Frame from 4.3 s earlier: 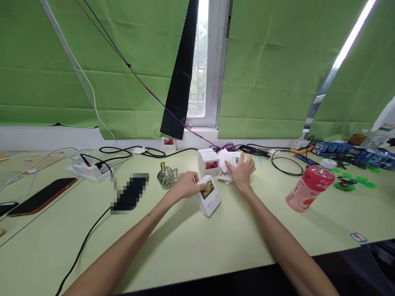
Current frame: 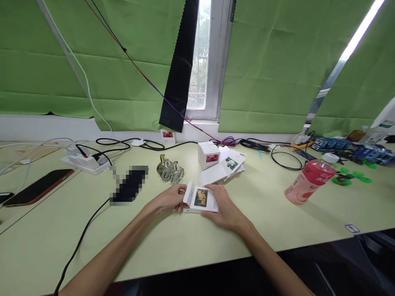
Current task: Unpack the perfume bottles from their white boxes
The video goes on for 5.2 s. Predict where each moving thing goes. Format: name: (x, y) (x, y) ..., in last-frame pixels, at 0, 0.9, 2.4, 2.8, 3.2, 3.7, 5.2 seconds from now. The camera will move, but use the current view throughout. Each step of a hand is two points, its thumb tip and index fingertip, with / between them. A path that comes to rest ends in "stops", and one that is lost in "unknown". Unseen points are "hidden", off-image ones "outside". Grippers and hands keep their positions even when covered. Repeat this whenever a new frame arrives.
white box with yellow flower picture: (202, 199) (209, 199) (223, 192) (227, 168) (230, 173) (234, 178) (235, 162)
white cardboard insert: hidden hidden (199, 173) (220, 190) (220, 196) (222, 194) (230, 164)
left hand: (186, 202)/(192, 198) (194, 201)/(195, 199) (192, 163)/(184, 175) (205, 172)/(198, 183) (208, 169)/(203, 180) (221, 187)/(213, 179) (213, 155)/(212, 152)
right hand: (205, 213)/(204, 188) (212, 214)/(208, 188) (220, 203)/(222, 180) (224, 180)/(222, 182) (227, 186)/(222, 184) (227, 185)/(222, 183) (234, 159)/(238, 154)

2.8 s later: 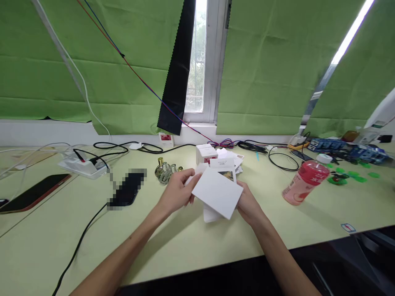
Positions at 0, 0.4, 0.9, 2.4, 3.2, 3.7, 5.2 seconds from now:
white box with yellow flower picture: (225, 170) (227, 175) (232, 180) (233, 164) (225, 163) (224, 159) (228, 163)
white box with pink flower picture: (209, 156) (209, 156) (209, 156) (210, 160) (204, 179) (202, 197) (194, 204)
white cardboard insert: (217, 192) (218, 198) (220, 196) (228, 166) (222, 161) (220, 157) (222, 156)
left hand: (202, 175)/(196, 186) (205, 172)/(200, 183) (218, 190)/(211, 182) (210, 157)/(210, 155) (209, 171)/(203, 170) (203, 185)/(198, 185) (185, 195)/(183, 201)
right hand: (221, 183)/(219, 184) (224, 188)/(220, 187) (224, 188)/(219, 185) (232, 161)/(236, 156) (224, 158)/(228, 155) (217, 155)/(216, 156) (194, 219)/(195, 188)

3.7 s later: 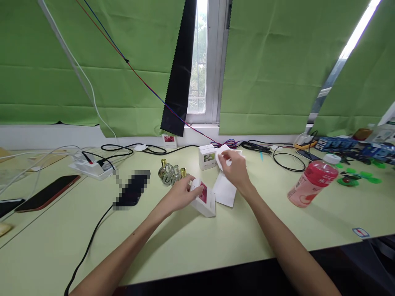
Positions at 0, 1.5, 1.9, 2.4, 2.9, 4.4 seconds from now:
white box with pink flower picture: (204, 198) (196, 205) (195, 206) (201, 210) (212, 216) (226, 193)
pink perfume bottle with gold cap: hidden hidden hidden hidden (183, 203) (188, 185)
left hand: (205, 186)/(200, 186) (187, 196)/(185, 202) (185, 214)/(188, 213) (187, 217)/(188, 216) (182, 192)/(182, 192) (169, 156)/(161, 167)
right hand: (220, 155)/(218, 156) (196, 219)/(198, 189) (194, 223)/(194, 193) (204, 232)/(201, 200) (218, 248)/(212, 200) (217, 206)/(224, 186)

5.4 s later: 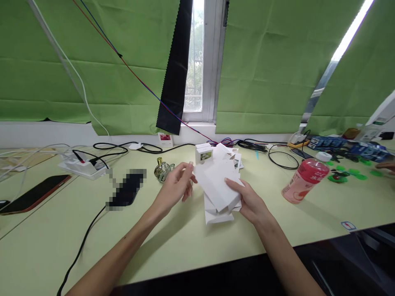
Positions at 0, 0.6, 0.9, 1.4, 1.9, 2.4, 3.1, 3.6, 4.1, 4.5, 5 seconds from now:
white box with pink flower picture: (221, 207) (216, 214) (216, 215) (221, 191) (215, 169) hidden hidden hidden hidden hidden hidden
white box with white flowers on green picture: (205, 155) (205, 155) (205, 155) (205, 156) (193, 165) (187, 162) (186, 160) (185, 161) (184, 157) (184, 157) (179, 152)
white box with olive green picture: hidden hidden hidden (200, 155) (186, 164) (180, 161) (177, 160) stops
white cardboard insert: (217, 183) (218, 185) (219, 189) (221, 171) (216, 158) hidden hidden hidden hidden hidden hidden
left hand: (195, 165)/(196, 173) (218, 190)/(215, 184) (217, 197)/(215, 205) (207, 156)/(201, 142) (196, 163)/(190, 148) (193, 156)/(182, 154) (182, 155)/(181, 149) (178, 155)/(180, 146) unknown
right hand: (226, 179)/(222, 176) (224, 182)/(219, 181) (225, 186)/(223, 185) (223, 171)/(225, 162) (215, 156)/(220, 150) (189, 155)/(193, 144) (183, 166)/(187, 153) (188, 164)/(187, 155) (188, 161)/(186, 157) (187, 161)/(186, 156) (173, 155)/(183, 147)

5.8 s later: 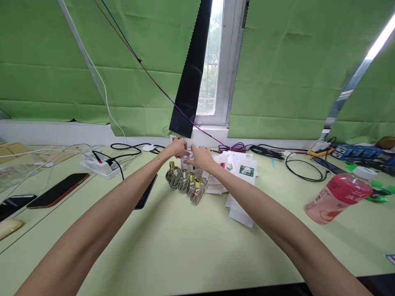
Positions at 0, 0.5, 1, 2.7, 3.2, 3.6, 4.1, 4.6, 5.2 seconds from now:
white box with white flowers on green picture: (189, 156) (190, 156) (190, 156) (187, 143) (221, 173) (232, 190) (237, 202) (234, 198) (234, 202)
right hand: (184, 160)/(191, 151) (187, 158)/(193, 151) (187, 159)/(194, 151) (203, 137)/(200, 143) (240, 164)/(234, 161) (243, 173)/(240, 175) (244, 182)/(243, 185) stops

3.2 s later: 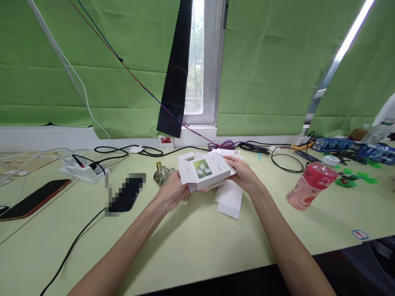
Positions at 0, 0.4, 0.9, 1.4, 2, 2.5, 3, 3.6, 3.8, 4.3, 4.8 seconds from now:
white box with white flowers on green picture: (206, 170) (217, 185) (222, 197) (220, 193) (220, 197) (222, 190) (223, 156) (230, 169) stops
white cardboard insert: hidden hidden hidden hidden (199, 213) (194, 219) (195, 217) (200, 213) (198, 215) (201, 213) (211, 193)
clear perfume bottle with silver cap: hidden hidden hidden hidden hidden (172, 224) (173, 219) (185, 213) (183, 214) (172, 218) (180, 208)
left hand: (204, 178)/(202, 165) (222, 199)/(217, 182) (229, 209)/(225, 194) (223, 203)/(222, 193) (208, 213)/(206, 201) (190, 226)/(190, 215) (189, 220)/(187, 218) (193, 216)/(191, 215) (184, 217)/(183, 215) (173, 214)/(172, 212) (193, 210)/(189, 193)
right hand: (224, 161)/(219, 158) (227, 169)/(226, 171) (229, 178)/(229, 181) (232, 177)/(228, 177) (229, 178)/(230, 179) (233, 173)/(235, 175) (235, 159)/(242, 155) (197, 238)/(192, 199) (195, 234)/(195, 203) (196, 221)/(199, 196) (206, 196)/(215, 171)

